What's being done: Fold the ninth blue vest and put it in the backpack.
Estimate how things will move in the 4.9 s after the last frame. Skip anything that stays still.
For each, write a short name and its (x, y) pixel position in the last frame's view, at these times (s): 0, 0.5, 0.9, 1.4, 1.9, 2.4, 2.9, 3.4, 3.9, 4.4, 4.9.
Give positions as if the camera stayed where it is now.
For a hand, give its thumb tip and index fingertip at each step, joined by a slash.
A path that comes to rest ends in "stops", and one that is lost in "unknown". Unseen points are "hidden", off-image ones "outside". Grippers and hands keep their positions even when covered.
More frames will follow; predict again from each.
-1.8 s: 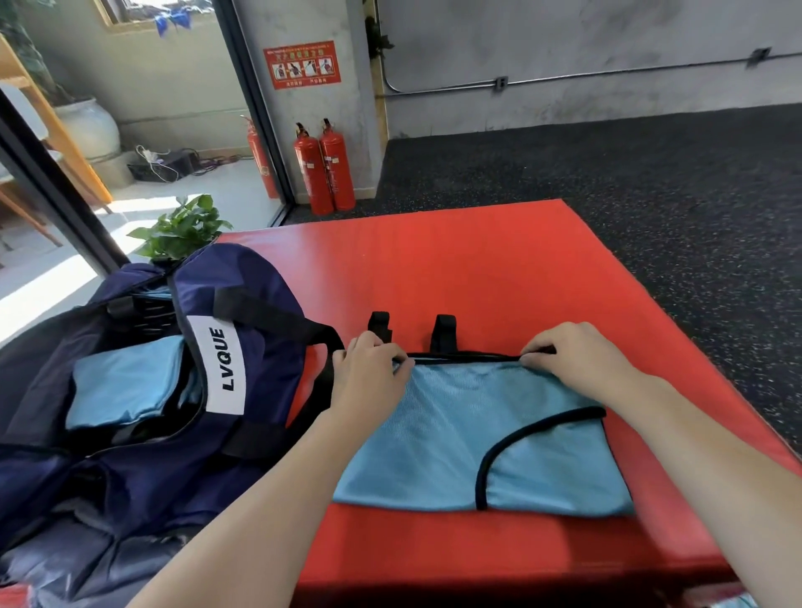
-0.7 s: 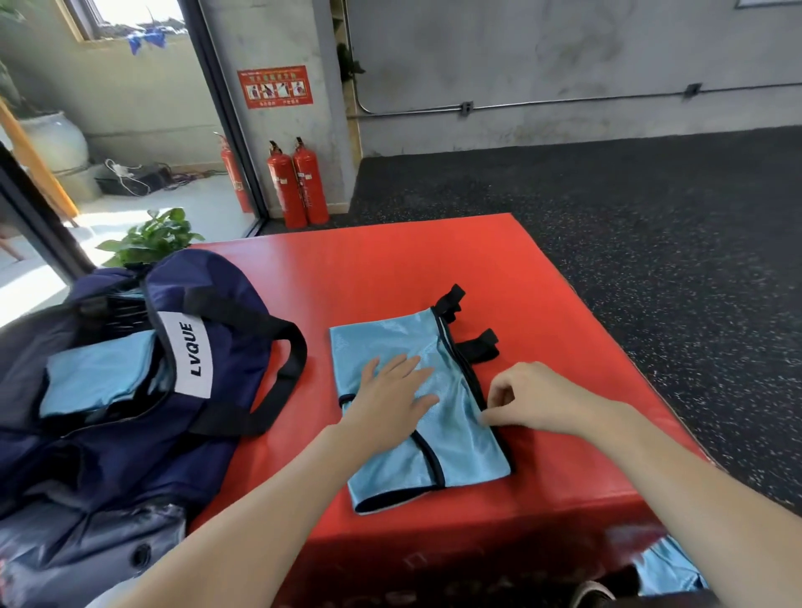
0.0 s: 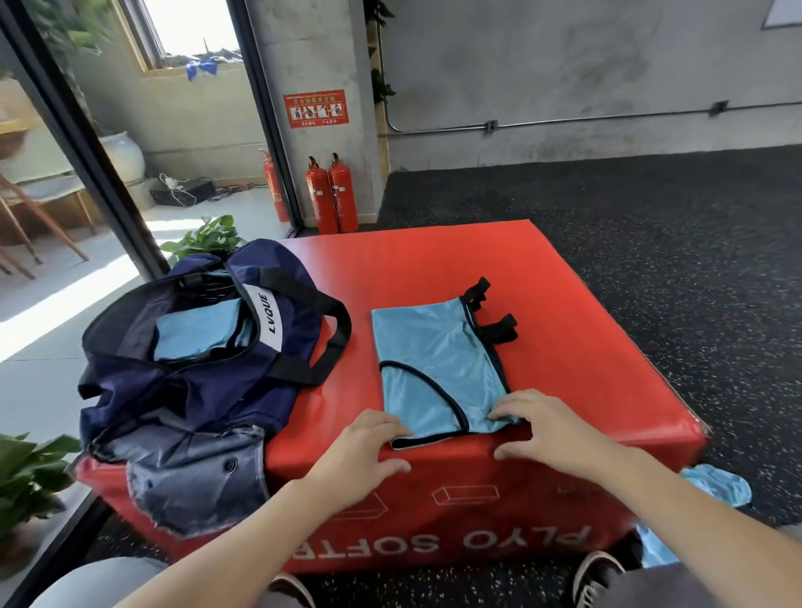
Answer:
light blue vest with black trim: (439, 370) (442, 382) (444, 389) (448, 375) (443, 375) (441, 375) (435, 371) stops
left hand: (413, 465)/(412, 427) (399, 458)/(404, 447) (399, 431)/(398, 420) (389, 351)/(389, 351) (398, 373)/(386, 346) (386, 383)/(389, 365) (460, 376)/(462, 357) (465, 377)/(454, 345) (460, 363)/(449, 340) (460, 368)/(444, 342) (386, 367)/(392, 355)
right hand: (492, 456)/(484, 415) (495, 461)/(490, 445) (499, 444)/(504, 440) (481, 346)/(480, 346) (458, 338)/(467, 346) (456, 330)/(460, 316) (480, 394)/(495, 395) (495, 387)/(490, 385) (498, 359)/(496, 357) (502, 376)/(489, 379) (449, 379)/(456, 379)

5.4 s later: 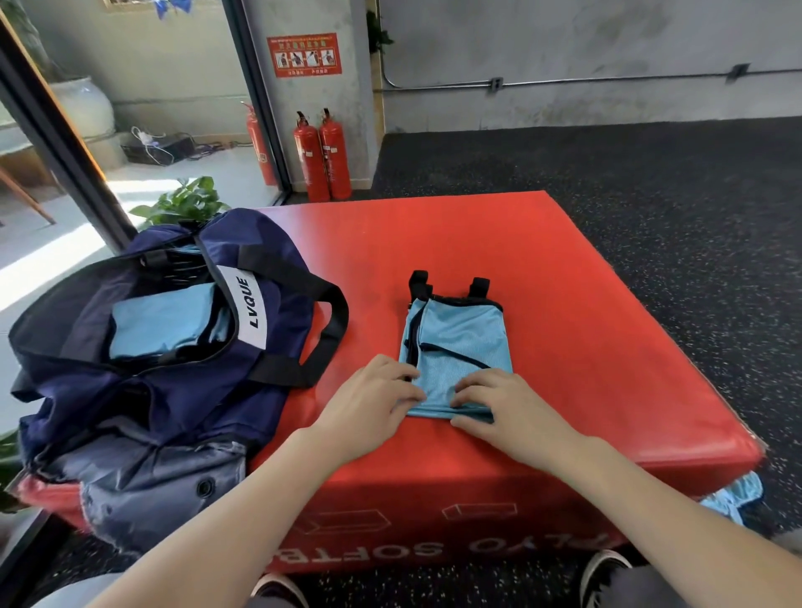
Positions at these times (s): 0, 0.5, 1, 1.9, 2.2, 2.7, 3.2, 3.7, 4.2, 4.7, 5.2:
light blue vest with black trim: (454, 353) (455, 350) (466, 370) (469, 372) (475, 368) (471, 374) (460, 370) (404, 349) (184, 327) outside (82, 280)
left hand: (414, 400)/(425, 392) (427, 401)/(423, 395) (433, 368)/(427, 378) (424, 353)/(434, 336) (447, 357)/(453, 357) (460, 381)/(447, 396) (445, 364)/(456, 342) (386, 329)/(395, 319) (251, 337)/(238, 289) (61, 320)/(28, 297) (124, 299)/(111, 273)
right hand: (449, 418)/(450, 405) (453, 396)/(453, 397) (509, 385)/(514, 387) (482, 349)/(493, 350) (489, 341)/(501, 342) (473, 377)/(494, 357) (479, 379)/(464, 363) (446, 377)/(444, 358) (333, 311)/(346, 310) (145, 293)/(132, 283) (204, 286)/(200, 275)

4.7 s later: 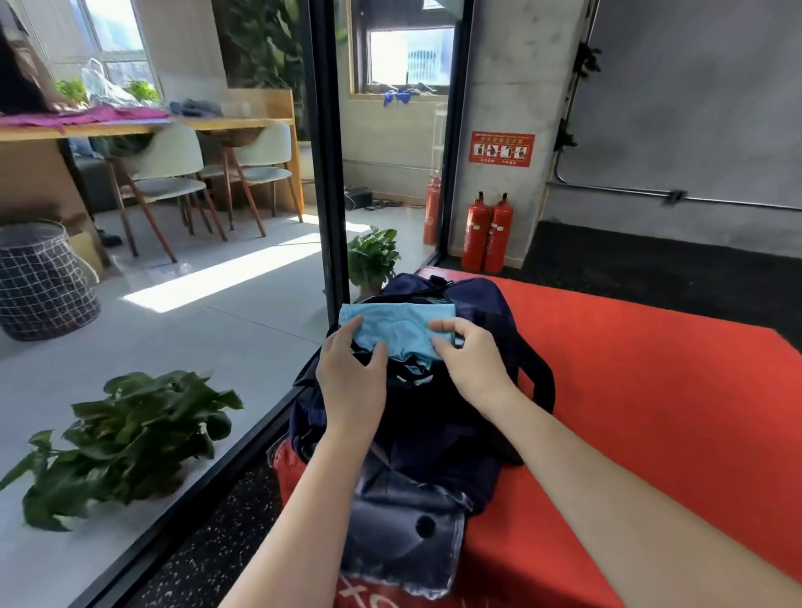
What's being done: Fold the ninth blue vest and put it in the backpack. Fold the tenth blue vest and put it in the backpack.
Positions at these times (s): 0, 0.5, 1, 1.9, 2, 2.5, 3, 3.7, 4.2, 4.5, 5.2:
light blue vest with black trim: (401, 332) (423, 323) (421, 334) (453, 341) stops
left hand: (380, 340)/(362, 316) (401, 332)/(394, 308) (395, 342)/(385, 326) outside outside outside outside outside outside unknown
right hand: (433, 335)/(426, 325) (454, 338)/(448, 326) (451, 349)/(449, 335) outside outside outside outside outside outside unknown

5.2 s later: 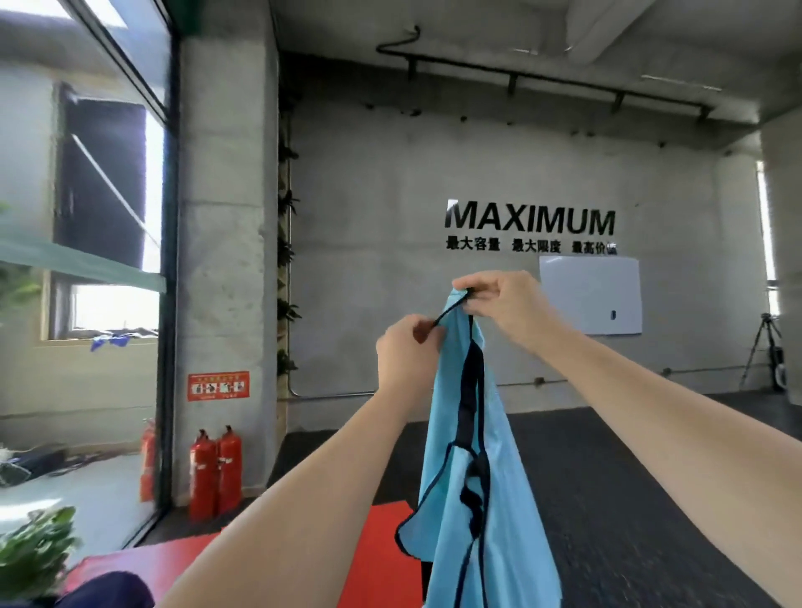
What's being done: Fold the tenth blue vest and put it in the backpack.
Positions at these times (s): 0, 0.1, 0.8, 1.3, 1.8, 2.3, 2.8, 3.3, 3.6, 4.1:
light blue vest with black trim: (476, 470) (466, 467) (368, 453) (315, 487) outside outside outside outside outside outside
left hand: (439, 327)/(440, 328) (412, 311)/(417, 314) (254, 377)/(250, 395) (193, 368)/(214, 364) outside outside outside outside outside outside
right hand: (465, 310)/(456, 290) (445, 306)/(448, 293) (397, 284)/(401, 289) (404, 347)/(411, 355) outside outside outside outside outside outside

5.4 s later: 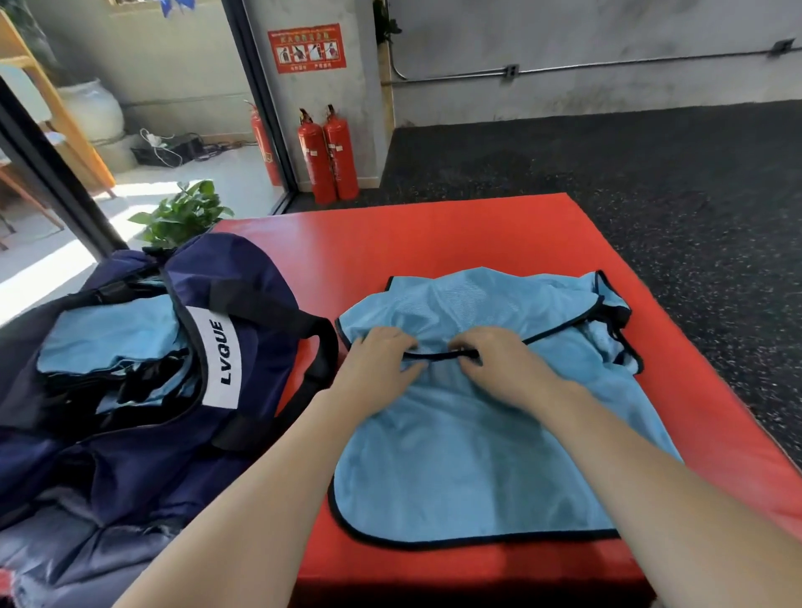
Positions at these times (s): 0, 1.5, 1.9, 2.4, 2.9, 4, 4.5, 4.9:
light blue vest with black trim: (489, 401) (498, 421) (504, 420) (505, 418) (515, 390) hidden (467, 460) (467, 428)
left hand: (423, 361)/(418, 343) (335, 420)/(351, 421) (332, 508)/(365, 515) (392, 570)/(376, 518) (316, 435)/(344, 423) unknown
right hand: (464, 357)/(451, 348) (707, 428)/(683, 439) (694, 539)/(681, 520) (682, 514)/(693, 522) (730, 458)/(709, 443) unknown

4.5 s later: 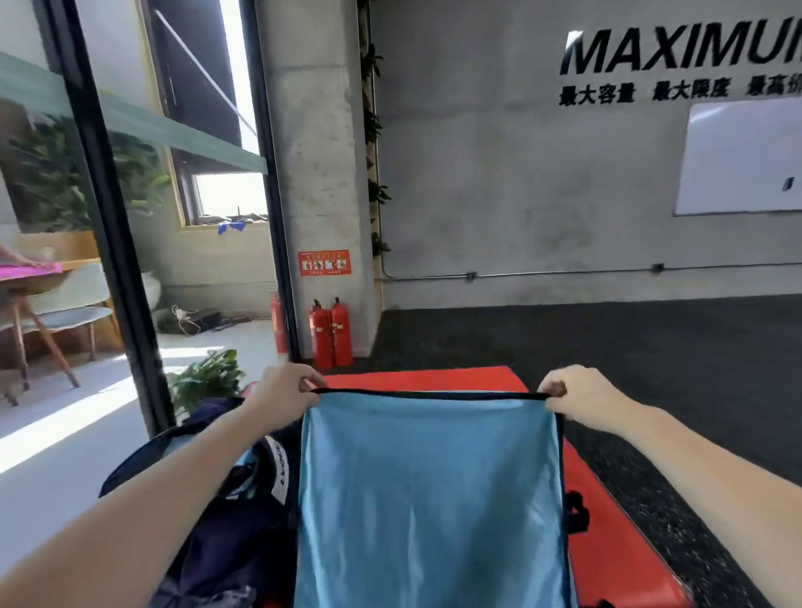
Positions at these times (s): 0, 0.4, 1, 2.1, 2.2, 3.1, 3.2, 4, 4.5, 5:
light blue vest with black trim: (432, 501) (437, 513) (429, 397) (448, 520) (452, 522) (450, 502) (450, 497) (460, 534) (459, 543) (449, 535)
left hand: (314, 399)/(323, 388) (328, 431)/(326, 435) (350, 290)/(352, 292) (321, 514)/(332, 510) (325, 500)/(331, 500) (397, 485)/(399, 462) (414, 507)/(408, 485) (435, 564)/(405, 532) (380, 469)/(375, 459) (379, 435)/(385, 424)
right hand: (552, 408)/(541, 404) (528, 435)/(530, 437) (509, 301)/(510, 307) (580, 507)/(575, 510) (580, 493)/(574, 495) (497, 493)/(502, 475) (486, 507)/(496, 491) (515, 501)/(543, 533) (407, 464)/(414, 458) (396, 433)/(397, 428)

